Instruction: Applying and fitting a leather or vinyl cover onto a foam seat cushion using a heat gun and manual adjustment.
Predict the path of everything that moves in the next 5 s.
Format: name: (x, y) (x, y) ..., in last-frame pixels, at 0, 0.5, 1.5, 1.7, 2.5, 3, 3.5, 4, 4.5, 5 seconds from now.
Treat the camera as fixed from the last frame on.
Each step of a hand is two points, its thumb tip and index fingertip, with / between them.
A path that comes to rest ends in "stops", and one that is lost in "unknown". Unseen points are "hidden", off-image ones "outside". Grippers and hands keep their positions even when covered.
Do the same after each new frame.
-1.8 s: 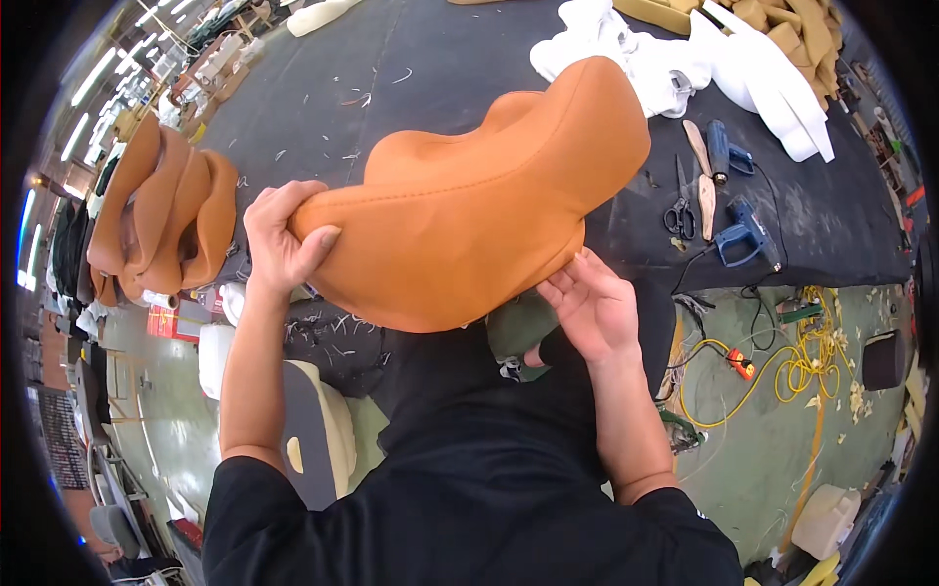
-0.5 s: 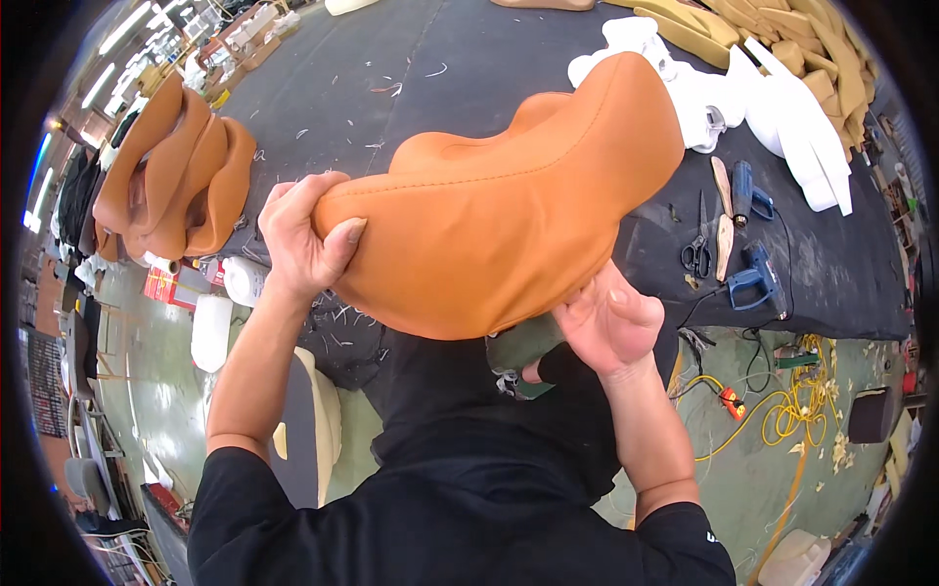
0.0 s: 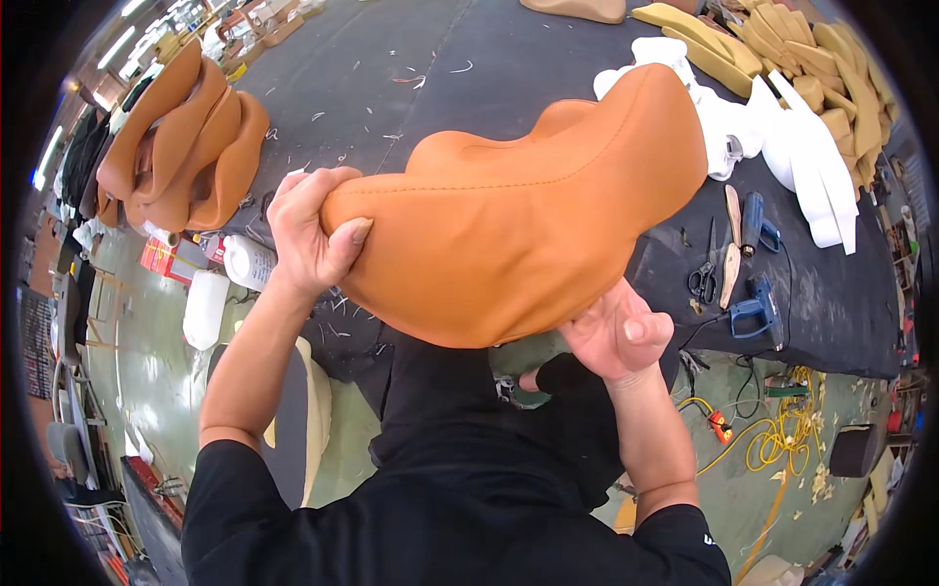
orange leather-covered seat cushion: (511, 220) (484, 146) (470, 72) (473, 61) (516, 86) (519, 109) (532, 126) (581, 152) (575, 140) (550, 127)
left hand: (374, 221)/(353, 178) (517, 261)/(476, 206) (489, 156)/(478, 157) (511, 147)/(509, 136) (538, 179)/(546, 182) (531, 239)/(548, 236) (529, 234)/(547, 192) (533, 225)/(554, 207) (544, 241)/(559, 234) (560, 234)/(596, 234)
right hand: (631, 332)/(564, 242) (606, 272)/(536, 160) (564, 180)/(532, 100) (565, 145)/(540, 88) (596, 189)/(575, 139) (599, 216)/(569, 178) (579, 263)/(555, 184) (578, 257)/(563, 202) (592, 242)/(579, 206) (635, 295)/(589, 185)

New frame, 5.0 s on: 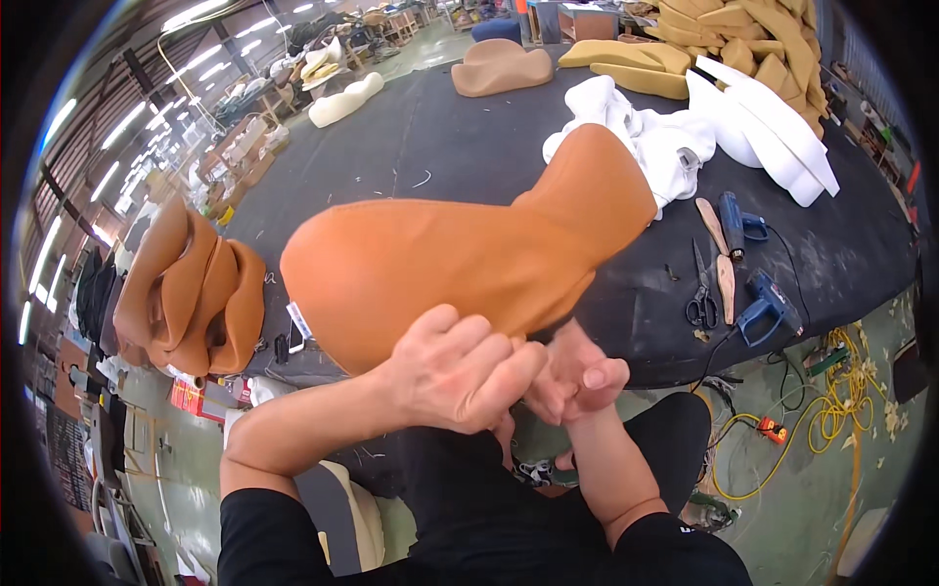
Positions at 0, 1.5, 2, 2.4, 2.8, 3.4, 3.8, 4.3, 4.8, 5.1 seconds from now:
orange leather-covered seat cushion: (467, 256) (455, 337) (441, 334) (434, 329) (417, 306) (387, 271) (379, 223) (406, 230) (393, 228) (375, 228)
left hand: (502, 352)/(526, 347) (336, 320)/(342, 343) (342, 320)/(340, 346) (334, 307)/(335, 337) (331, 216)/(334, 249) (298, 175)/(314, 210) (282, 160)/(299, 188) (294, 167)/(306, 210) (305, 164)/(297, 206) (297, 154)/(303, 187)
right hand: (595, 378)/(527, 289) (562, 428)/(569, 450) (553, 428)/(547, 463) (542, 428)/(499, 429) (531, 361)/(503, 333) (531, 260)/(523, 246) (486, 238)/(475, 219) (481, 291)/(463, 254) (483, 283)/(455, 257) (498, 238)/(478, 190)

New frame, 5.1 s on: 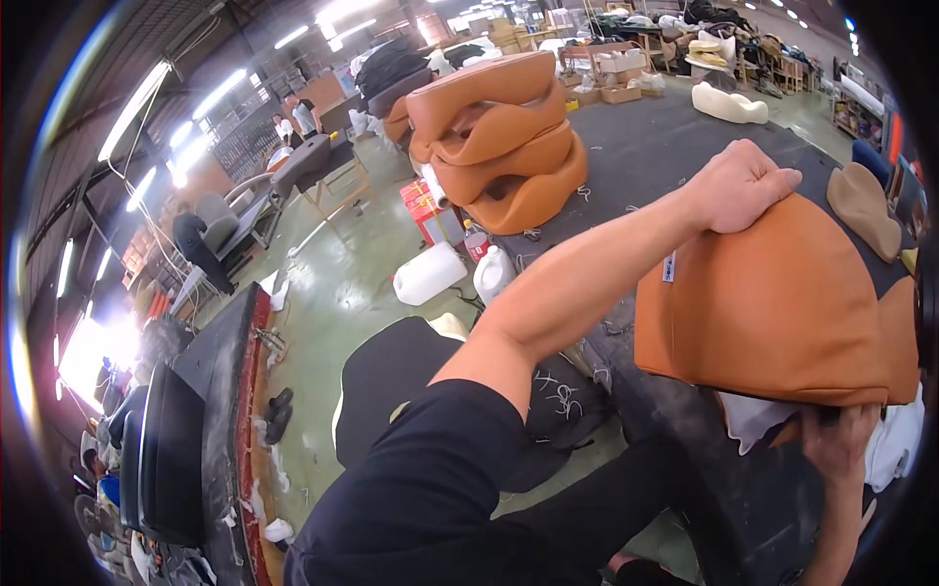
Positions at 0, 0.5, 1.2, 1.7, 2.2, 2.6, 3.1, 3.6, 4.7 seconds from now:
orange leather-covered seat cushion: (778, 308) (800, 323) (812, 339) (805, 372) (798, 392) (791, 400) (789, 408) (778, 411) (791, 316)
left hand: (791, 180)/(763, 206) (800, 189)/(765, 212) (784, 191)/(754, 229) (778, 224)/(744, 255) (778, 236)/(754, 272) (771, 248)/(756, 286) (775, 254)/(759, 289) (756, 245)/(739, 272) (738, 141)/(742, 157)
right hand: (815, 410)/(848, 370) (801, 417)/(836, 372) (772, 417)/(815, 364) (759, 455)/(781, 413) (756, 466)/(777, 428) (742, 481)/(756, 442) (736, 485)/(750, 450) (734, 503)/(727, 474) (706, 537)/(706, 542)

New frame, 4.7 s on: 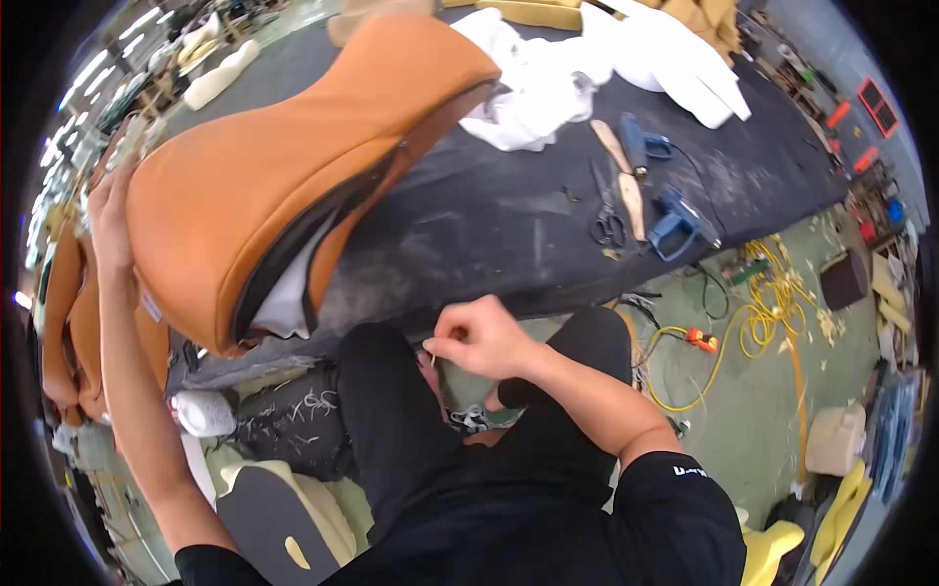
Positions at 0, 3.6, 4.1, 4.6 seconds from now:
orange leather-covered seat cushion: (286, 176) hidden (522, 173) (304, 138)
left hand: (127, 168)/(145, 167) (146, 401)/(147, 361) (140, 437)/(139, 390) (290, 186)/(320, 196)

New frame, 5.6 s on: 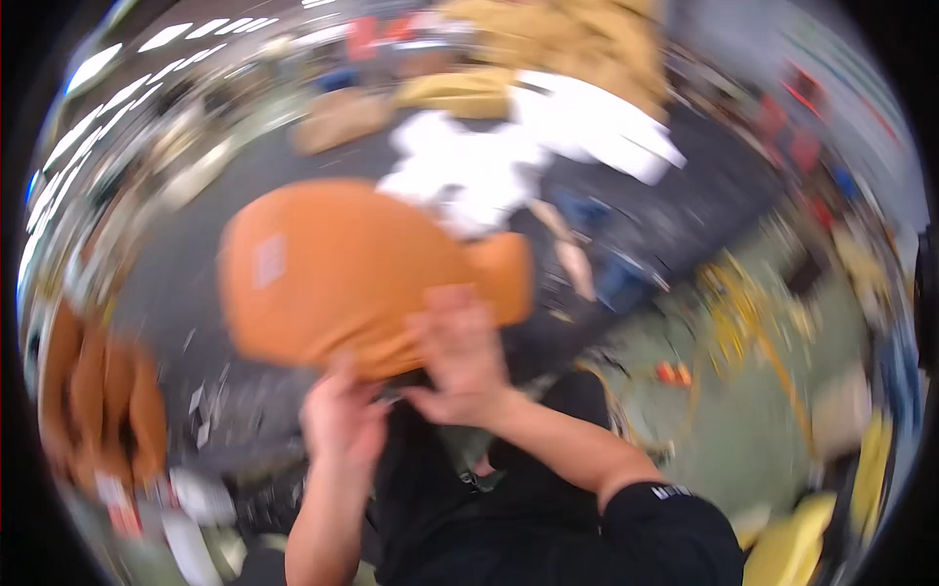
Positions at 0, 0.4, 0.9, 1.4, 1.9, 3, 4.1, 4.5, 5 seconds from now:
orange leather-covered seat cushion: (367, 275) (427, 305) (439, 347) (439, 331) (444, 339) (403, 349) (332, 228) (316, 243) (314, 237)
left hand: (346, 356)/(357, 350) (331, 395)/(349, 377) (355, 445)/(375, 435) (340, 408)/(352, 404) (337, 437)/(362, 425) (374, 445)/(377, 427) (344, 305)/(347, 312) (360, 316)/(356, 213) (357, 326)/(334, 239)
right hand: (407, 391)/(414, 319) (418, 383)/(402, 350) (420, 442)/(396, 429) (417, 422)/(400, 395) (434, 421)/(410, 401) (426, 465)/(433, 417) (448, 278)/(450, 217) (398, 310)/(381, 247) (399, 274)/(379, 245)

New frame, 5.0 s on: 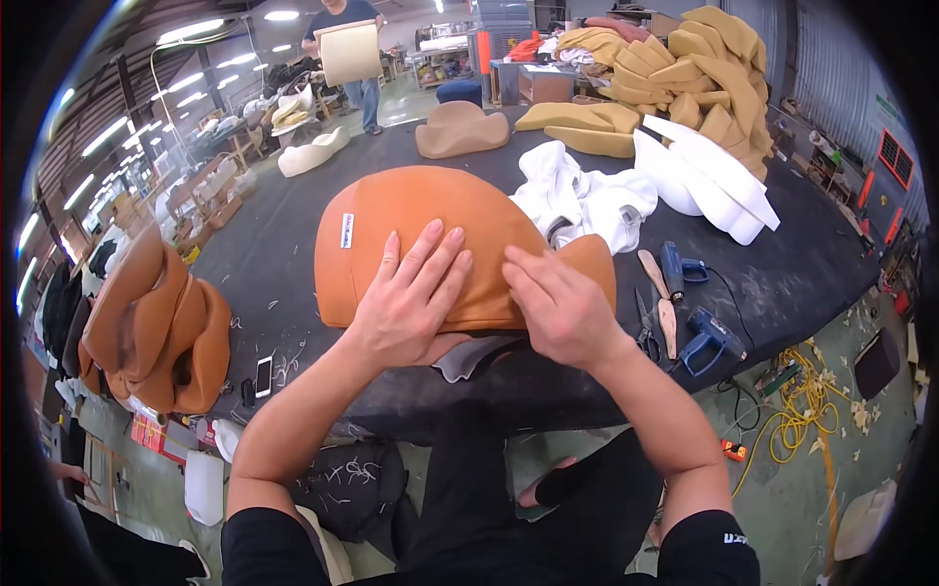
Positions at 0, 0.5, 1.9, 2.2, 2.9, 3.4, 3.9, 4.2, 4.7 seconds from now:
orange leather-covered seat cushion: (448, 249) (445, 235) (457, 253) (446, 255) (444, 269) (436, 264) (432, 253) (431, 261) (441, 269)
flat wooden tucking stick: (668, 327) (668, 327) (668, 327) (668, 326) (660, 361) (524, 383) (476, 379) (481, 382) (519, 396)
left hand: (466, 339)/(467, 256) (446, 309)/(448, 224) (368, 309)/(348, 246) (342, 319)/(313, 255) (387, 326)/(361, 269) (425, 329)/(406, 265) (424, 313)/(401, 246) (430, 319)/(405, 255) (440, 328)/(418, 262)
right hand: (519, 302)/(508, 272) (532, 311)/(523, 242) (415, 341)/(406, 294) (643, 355)/(644, 351) (675, 354)/(657, 346) (518, 390)/(525, 372) (459, 358)/(454, 363) (468, 356)/(464, 361) (516, 349)/(498, 367)

